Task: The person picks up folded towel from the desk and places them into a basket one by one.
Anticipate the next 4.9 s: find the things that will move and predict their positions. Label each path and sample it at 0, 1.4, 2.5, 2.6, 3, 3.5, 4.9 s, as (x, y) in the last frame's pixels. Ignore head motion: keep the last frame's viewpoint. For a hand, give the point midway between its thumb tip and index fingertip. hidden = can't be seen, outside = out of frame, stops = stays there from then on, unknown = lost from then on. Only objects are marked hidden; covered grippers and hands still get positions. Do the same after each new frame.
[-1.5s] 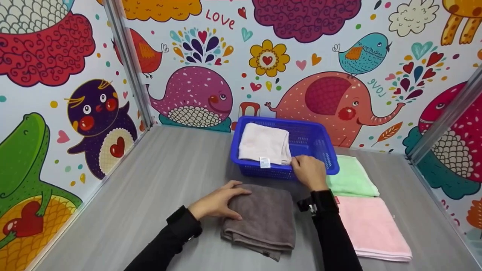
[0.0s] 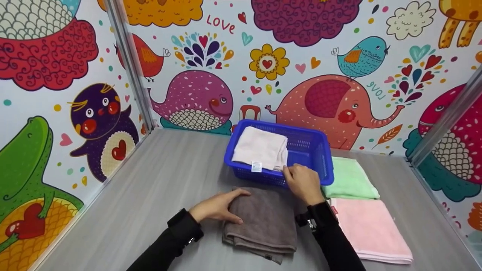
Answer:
folded gray-brown towel: (261, 221) (261, 221) (261, 223) (261, 223) (266, 227) (285, 199) (304, 155)
left hand: (247, 211) (247, 210) (247, 212) (247, 213) (252, 215) (265, 196) (292, 165)
right hand: (288, 177) (289, 180) (279, 213) (279, 214) (281, 215) (298, 189) (320, 161)

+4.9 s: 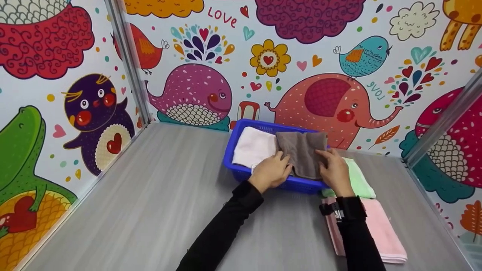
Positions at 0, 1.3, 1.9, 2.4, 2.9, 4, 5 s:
blue plastic basket: (276, 155) (276, 155) (276, 155) (276, 155) (282, 156) (255, 151) (255, 151)
folded pink towel: (374, 229) (374, 229) (374, 229) (374, 229) (374, 229) (317, 225) (276, 226)
left hand: (290, 163) (289, 172) (294, 172) (278, 157) (236, 150) (228, 149) (258, 217)
right hand: (319, 160) (314, 170) (314, 172) (323, 159) (368, 202) (331, 212) (289, 213)

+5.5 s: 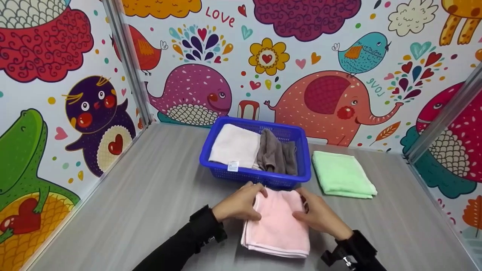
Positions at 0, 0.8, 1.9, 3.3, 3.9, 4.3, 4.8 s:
folded pink towel: (277, 222) (291, 163) (283, 148) stops
folded light green towel: (343, 175) (343, 175) (343, 175) (335, 171) (339, 187) (343, 210) (337, 211)
left hand: (262, 210) (272, 157) (273, 155) (271, 155) (270, 159) stops
right hand: (291, 206) (317, 154) (297, 150) (325, 161) (341, 199) (346, 224) (338, 227)

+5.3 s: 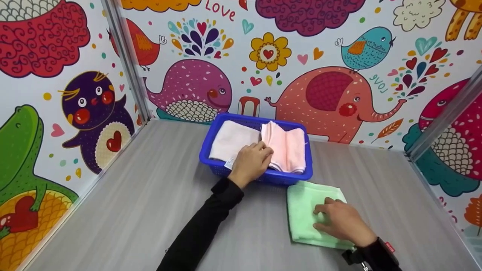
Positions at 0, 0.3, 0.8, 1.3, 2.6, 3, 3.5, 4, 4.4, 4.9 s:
folded light green towel: (319, 215) (316, 215) (301, 217) (288, 217) (282, 217) (280, 219) (279, 219) (281, 218) (285, 216) (289, 212)
left hand: (271, 158) (271, 158) (272, 155) (281, 165) (264, 218) (262, 222) (262, 222) (263, 219) (266, 218) (269, 212)
right hand: (315, 226) (311, 226) (297, 230) (285, 229) (294, 214) (287, 217) (284, 219) (287, 217) (291, 215) (294, 209)

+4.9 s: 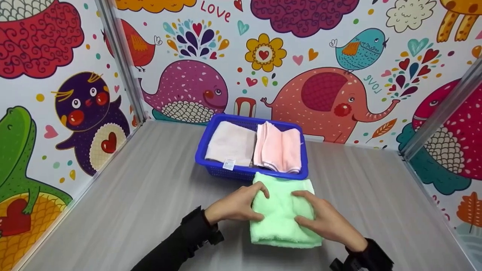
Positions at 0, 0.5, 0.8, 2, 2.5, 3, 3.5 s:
folded light green towel: (285, 212) (286, 207) (285, 205) (285, 155) (283, 143) (279, 143) (277, 146)
left hand: (265, 212) (266, 205) (266, 203) (266, 159) (265, 147) (268, 153) (267, 157)
right hand: (290, 209) (292, 204) (293, 202) (296, 157) (294, 143) (293, 148) (290, 154)

